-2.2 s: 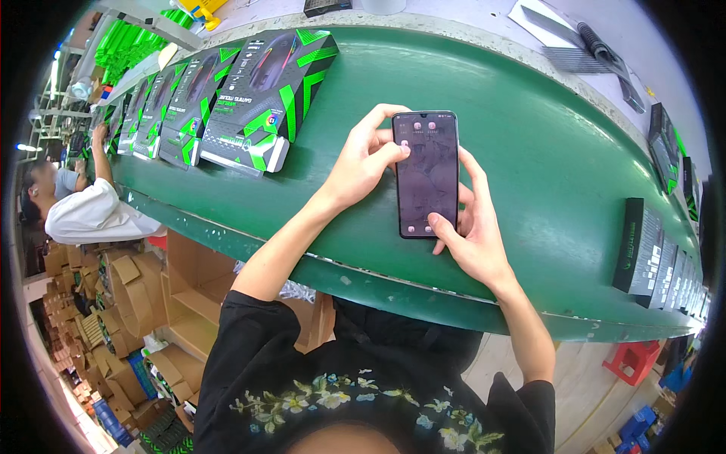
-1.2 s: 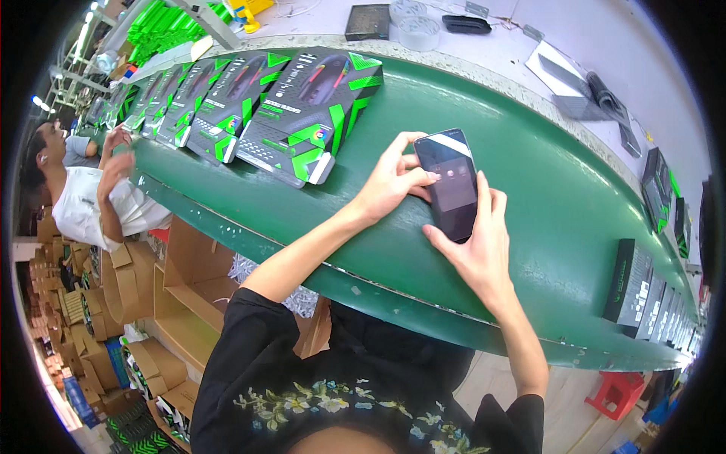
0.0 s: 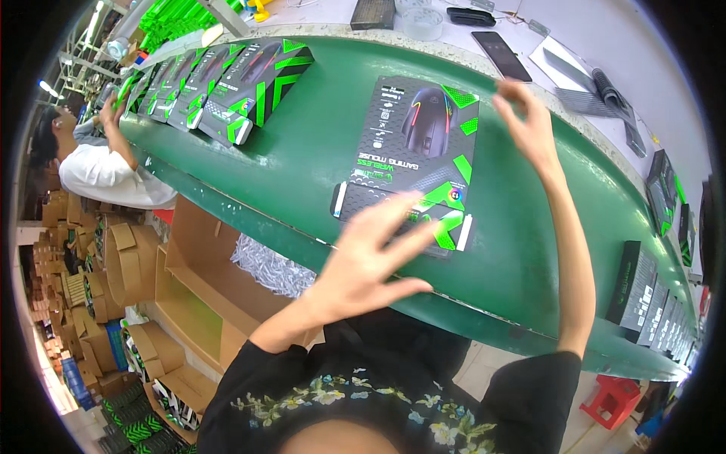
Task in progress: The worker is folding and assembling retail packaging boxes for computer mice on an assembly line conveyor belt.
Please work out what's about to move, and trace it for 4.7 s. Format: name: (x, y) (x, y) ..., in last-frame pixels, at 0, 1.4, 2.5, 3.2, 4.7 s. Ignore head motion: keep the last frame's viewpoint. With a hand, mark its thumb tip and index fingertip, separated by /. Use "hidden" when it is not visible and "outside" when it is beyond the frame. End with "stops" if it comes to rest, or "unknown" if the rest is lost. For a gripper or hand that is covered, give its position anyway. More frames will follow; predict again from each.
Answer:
black and green mouse box: (417, 159) (417, 170) (436, 182) (451, 181) (450, 248)
left hand: (420, 273)/(432, 219) (353, 195)/(341, 196) (273, 237)/(268, 222) (317, 155)/(354, 115) (402, 267)/(384, 212)
right hand: (497, 100)/(501, 83) (476, 228)/(482, 226) (490, 272)/(493, 239) (568, 207)/(556, 159) (514, 294)/(533, 250)

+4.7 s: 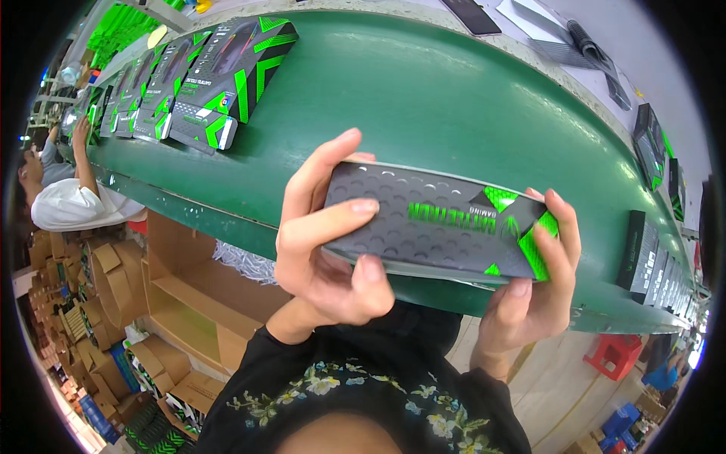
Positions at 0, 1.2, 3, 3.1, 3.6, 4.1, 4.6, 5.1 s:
black and green mouse box: (442, 224) (520, 236) (592, 254) stops
black and green mouse box: (233, 82) (233, 82) (360, 136) (361, 138) (370, 137) stops
white tape backing strip: hidden hidden (435, 209) (436, 210) (439, 258) hidden hidden hidden
white tape backing strip: hidden hidden (292, 207) (292, 208) (301, 208) (303, 211) (303, 213) (214, 275)
left hand: (390, 253)/(362, 193) (281, 177)/(296, 90) (292, 189)/(285, 184) (295, 191)/(289, 187) (296, 192)/(290, 185) (305, 199)/(301, 195) (302, 199)/(296, 191) (222, 261)/(216, 260)
right hand: (517, 270)/(534, 219) (598, 196)/(606, 137) (443, 184)/(449, 181) (447, 187)/(453, 187) (456, 251)/(462, 234) (359, 302)/(347, 274) (468, 258)/(473, 228) (481, 233)/(480, 201)

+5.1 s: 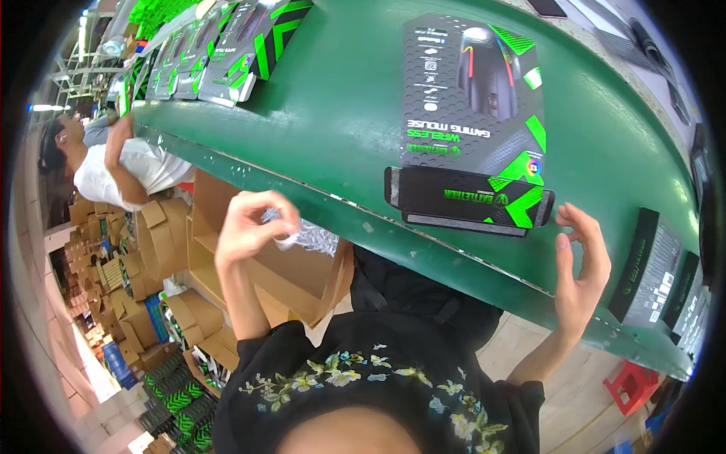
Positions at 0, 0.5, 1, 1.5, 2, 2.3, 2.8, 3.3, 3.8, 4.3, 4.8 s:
black and green mouse box: (474, 125) (487, 126) (486, 120) (503, 132) (505, 194) (508, 191) (518, 196) (512, 226) (521, 224) (523, 235) (521, 236)
left hand: (296, 226)/(290, 224) (340, 176)/(368, 150) (416, 220)/(425, 173) (355, 88)/(387, 37) (381, 194)/(401, 156) (357, 145)/(410, 101) (396, 176)/(434, 124) (370, 236)/(423, 222) (450, 244)/(439, 156) (440, 281)/(468, 248) (426, 270)/(470, 254)
right hand: (563, 238)/(569, 206) (562, 224)/(566, 171) (569, 236)/(555, 186) (616, 185)/(607, 116) (615, 240)/(607, 191) (617, 236)/(592, 180) (611, 262)/(623, 226) (631, 314)/(613, 240) (592, 280)/(639, 233) (610, 331)/(603, 288) (610, 299)/(631, 210)

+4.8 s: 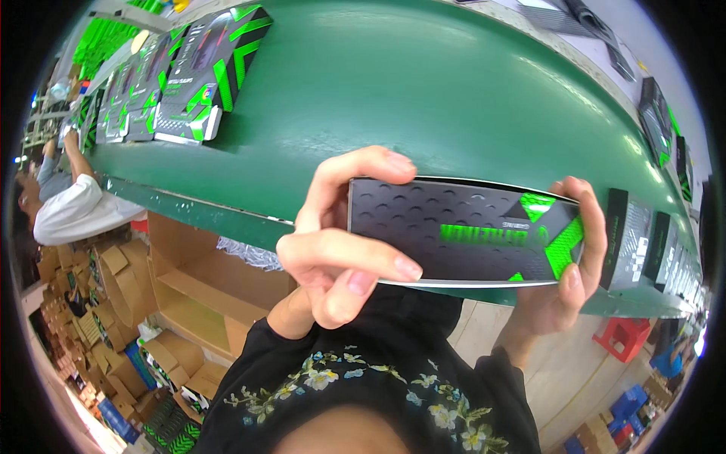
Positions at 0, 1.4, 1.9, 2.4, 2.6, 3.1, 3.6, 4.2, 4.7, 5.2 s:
black and green mouse box: (465, 233) (570, 223) (611, 228) stops
black and green mouse box: (211, 74) (211, 74) (231, 68) (257, 95) (276, 85) (333, 110) (343, 110) (349, 112) (353, 113) (358, 113)
white tape backing strip: hidden hidden (103, 165) (103, 165) (103, 165) (203, 186) (214, 190) (223, 192) (249, 193) (260, 192)
white tape backing strip: hidden hidden (262, 120) (262, 120) (262, 120) (415, 176) (425, 179) (436, 180) (437, 185) (442, 181)
left hand: (369, 288)/(410, 266) (264, 115)/(253, 71) (242, 129)/(219, 101) (202, 145)/(178, 130) (238, 136)/(223, 116) (261, 167)/(262, 153) (274, 163)/(268, 158) (282, 158)/(276, 155) (287, 168)/(281, 165) (290, 168)/(282, 162)
right hand: (572, 275)/(581, 182) (583, 141)/(570, 114) (437, 0)/outside outside (417, 10)/outside (416, 154)/(414, 146) (424, 160)/(428, 158) (432, 162)/(439, 154) (439, 165)/(445, 161) (448, 165)/(451, 160)

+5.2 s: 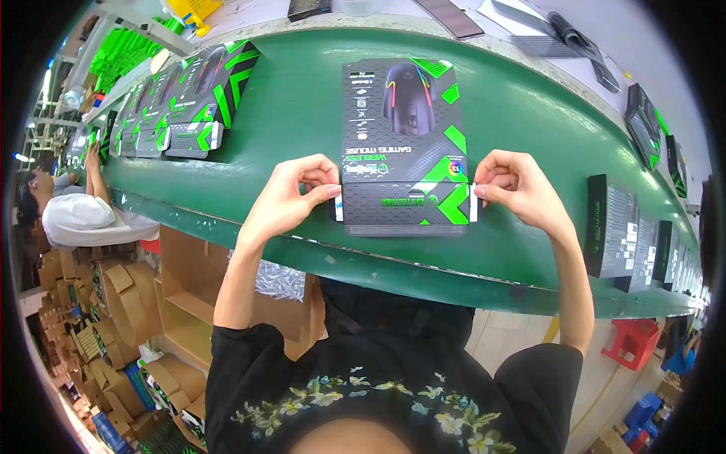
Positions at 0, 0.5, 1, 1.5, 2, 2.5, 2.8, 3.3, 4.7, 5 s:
black and green mouse box: (405, 145) (411, 146) (417, 151) (419, 152) (425, 154) (425, 151) (428, 157) (471, 149) (479, 146) (490, 146)
white tape backing strip: (339, 207) (347, 207) (352, 209) (351, 215) (351, 215) (358, 220) (356, 227) (187, 302) hidden hidden
white tape backing strip: (473, 205) (481, 208) (486, 210) (486, 213) (494, 216) (492, 217) (496, 220) (296, 326) hidden hidden
left hand: (341, 192)/(334, 187) (341, 189)/(337, 185) (348, 191)/(343, 189) (303, 227)/(297, 227) (274, 252)/(256, 220) (353, 220)/(349, 213) (344, 230)/(341, 226) (233, 291)/(225, 295) (362, 102)/(391, 72) (388, 123)/(416, 97)
right hand: (480, 190)/(482, 186) (486, 192)/(494, 186) (494, 202)/(499, 195) (493, 204)/(495, 186) (500, 204)/(504, 197) (495, 202)/(497, 200) (497, 210)/(502, 209) (344, 318)/(331, 301) (577, 159)/(558, 124) (582, 173)/(572, 128)

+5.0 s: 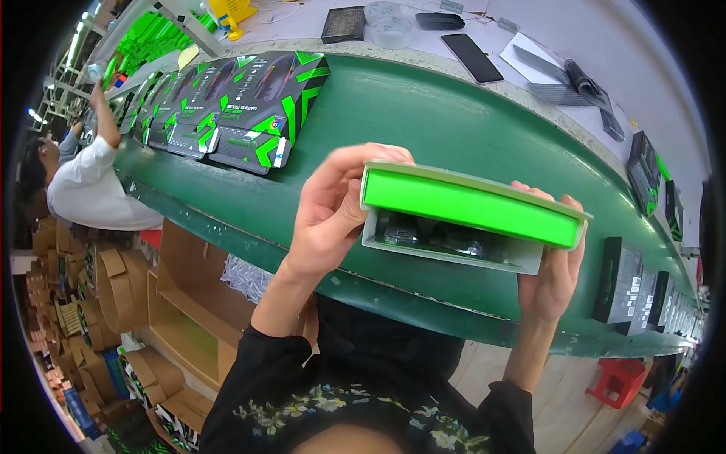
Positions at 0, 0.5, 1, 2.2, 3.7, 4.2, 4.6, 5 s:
black and green mouse box: (463, 218) (462, 243) (472, 238) (555, 275) (593, 275) stops
black and green mouse box: (268, 109) (268, 109) (268, 109) (268, 109) (394, 191) (400, 191) stops
white tape backing strip: hidden hidden hidden hidden (327, 242) (337, 244) (266, 290) hidden
white tape backing strip: hidden hidden hidden hidden (453, 261) (458, 261) (446, 313) hidden
left hand: (363, 191)/(395, 163) (375, 246)/(383, 250) (422, 259)/(412, 229) (341, 181)/(298, 117) (322, 234)/(325, 218) (331, 231)/(330, 226) (274, 275)/(266, 273) (230, 257)/(226, 243)
right hand: (559, 241)/(556, 195) (548, 313)/(546, 252) (534, 270)/(560, 233) (609, 225)/(609, 199) (457, 247)/(461, 240) (467, 255)/(473, 249) (454, 304)/(456, 295) (425, 290)/(424, 260)

